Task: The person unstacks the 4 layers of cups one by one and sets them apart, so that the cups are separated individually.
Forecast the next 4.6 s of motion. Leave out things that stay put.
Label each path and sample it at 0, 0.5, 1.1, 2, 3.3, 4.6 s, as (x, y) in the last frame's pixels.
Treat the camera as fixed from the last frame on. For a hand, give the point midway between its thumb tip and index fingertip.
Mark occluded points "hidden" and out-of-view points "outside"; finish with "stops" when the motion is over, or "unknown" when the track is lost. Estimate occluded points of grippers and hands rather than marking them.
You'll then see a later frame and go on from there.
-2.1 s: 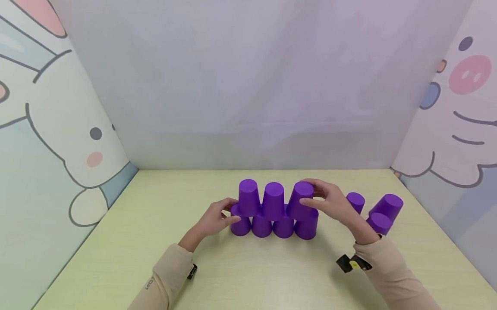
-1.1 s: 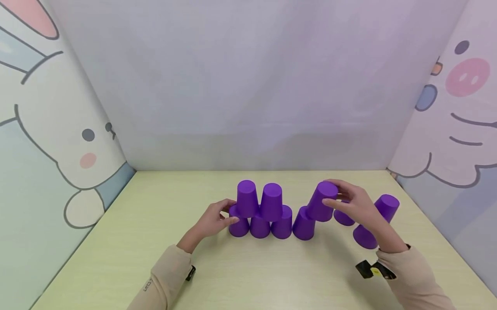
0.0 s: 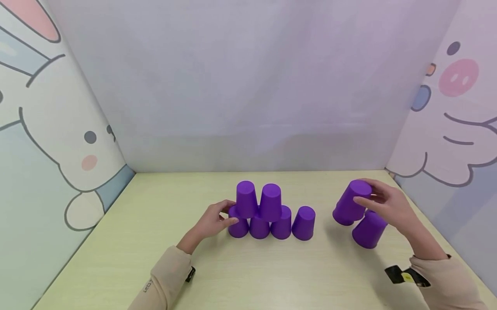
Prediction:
purple plastic cup: (354, 200) (371, 202) (389, 207) (416, 217) (402, 234) (398, 235)
right hand: (361, 192) (378, 192) (399, 194) (425, 206) (412, 229) (413, 196)

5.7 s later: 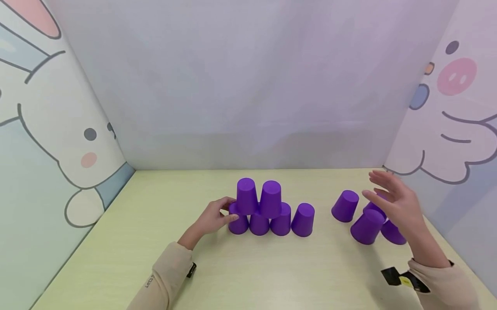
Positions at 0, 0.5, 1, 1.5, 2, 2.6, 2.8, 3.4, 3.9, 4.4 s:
purple plastic cup: (270, 199) (270, 199) (270, 199) (270, 199) (270, 199) (270, 199) (272, 198) (282, 199) (298, 203) (316, 210)
right hand: (373, 183) (343, 181) (310, 185) (289, 187) (274, 192) (269, 195) (272, 194) (283, 195) (301, 199) (321, 207)

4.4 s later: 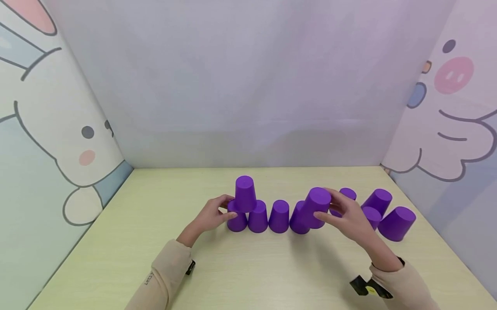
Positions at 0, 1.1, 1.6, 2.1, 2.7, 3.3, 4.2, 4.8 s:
purple plastic cup: (315, 208) (355, 228) (377, 238) (391, 240) stops
right hand: (319, 204) (362, 226) (387, 237) (398, 239) (401, 241) (407, 223) (355, 196) (323, 187)

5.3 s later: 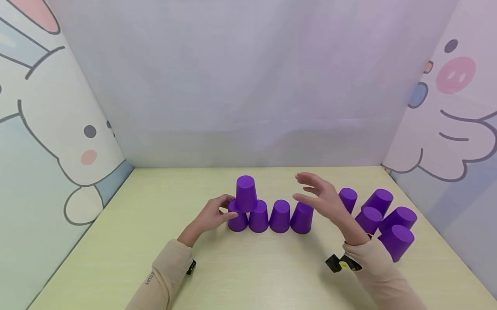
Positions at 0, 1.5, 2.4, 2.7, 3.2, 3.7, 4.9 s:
purple plastic cup: (246, 194) (246, 193) (249, 193) (253, 194) (264, 195) (281, 196) (342, 215)
right hand: (297, 187) (247, 184) (247, 184) (251, 185) (263, 186) (282, 189) (349, 207)

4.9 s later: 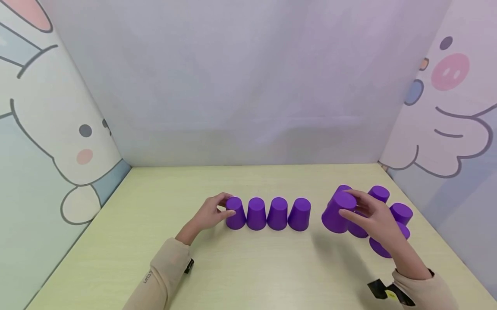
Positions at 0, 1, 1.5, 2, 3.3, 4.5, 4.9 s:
purple plastic cup: (339, 212) (352, 233) (349, 236) stops
purple plastic cup: (299, 214) (299, 214) (299, 214) (299, 214) (311, 210) (328, 210) (328, 211)
right hand: (346, 204) (358, 227) (355, 213) (324, 205) (317, 202) (337, 199) (330, 192)

